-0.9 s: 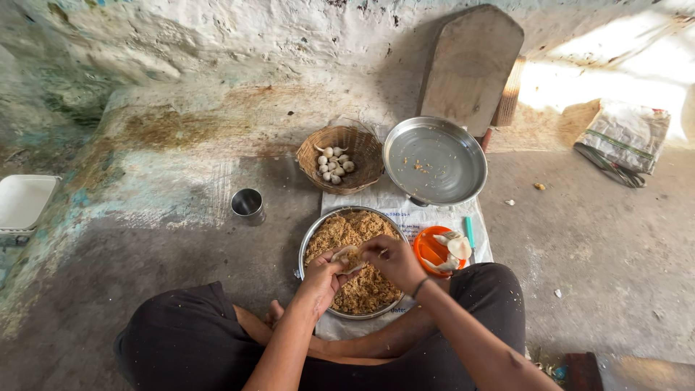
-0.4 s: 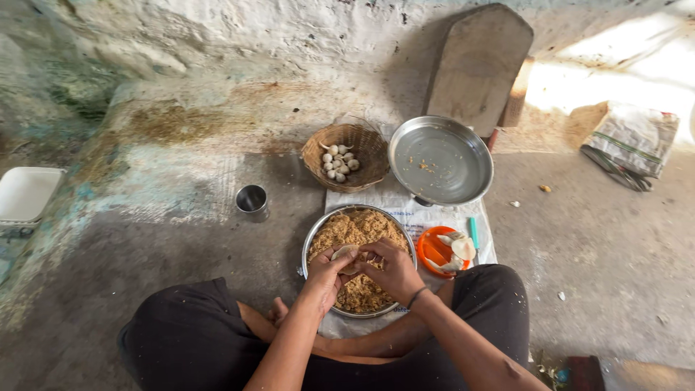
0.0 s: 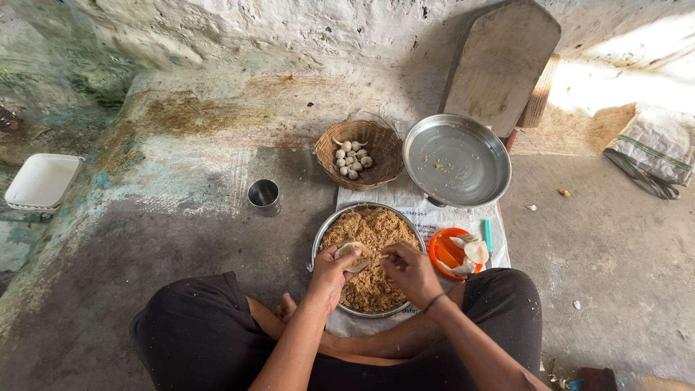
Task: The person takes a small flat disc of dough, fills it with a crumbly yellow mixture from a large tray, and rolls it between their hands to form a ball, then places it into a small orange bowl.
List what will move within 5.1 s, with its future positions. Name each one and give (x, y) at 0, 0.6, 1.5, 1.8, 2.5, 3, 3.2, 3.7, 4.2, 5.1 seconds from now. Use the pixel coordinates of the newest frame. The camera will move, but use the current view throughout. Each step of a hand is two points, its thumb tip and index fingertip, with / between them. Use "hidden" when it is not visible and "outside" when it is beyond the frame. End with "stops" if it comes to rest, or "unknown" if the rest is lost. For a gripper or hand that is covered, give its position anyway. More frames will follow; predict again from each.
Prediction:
small dough disc with filling: (353, 256) (351, 254) (356, 248) (364, 251) (361, 266) (364, 264) (368, 263) (366, 264) (367, 269) (370, 260)
left hand: (358, 251)/(357, 244) (357, 249)/(359, 241) (357, 242)/(360, 238) (363, 250)/(367, 243) (368, 267)/(373, 259) (366, 253)/(376, 256) (370, 263)/(380, 253) (364, 255)/(377, 255) (368, 268)/(380, 259) (365, 261)/(381, 253)
right hand: (383, 264)/(385, 255) (365, 256)/(365, 246) (391, 255)/(397, 260) (383, 260)/(378, 250) (378, 267)/(379, 263) (388, 261)/(383, 259) (388, 262)/(385, 254) (391, 265)/(384, 260) (388, 267)/(380, 262) (390, 267)/(379, 262)

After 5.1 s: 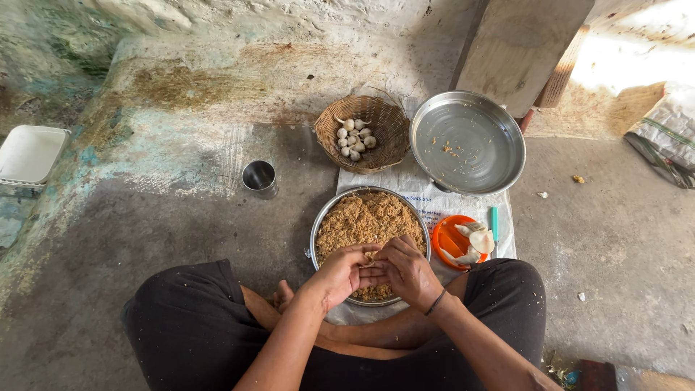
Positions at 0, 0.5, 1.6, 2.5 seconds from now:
left hand: (365, 257)/(382, 248) (368, 265)/(377, 243) (386, 263)/(384, 257) (379, 257)/(382, 254)
right hand: (391, 264)/(380, 259) (387, 269)/(376, 262) (394, 256)/(387, 253) (395, 246)/(392, 235)

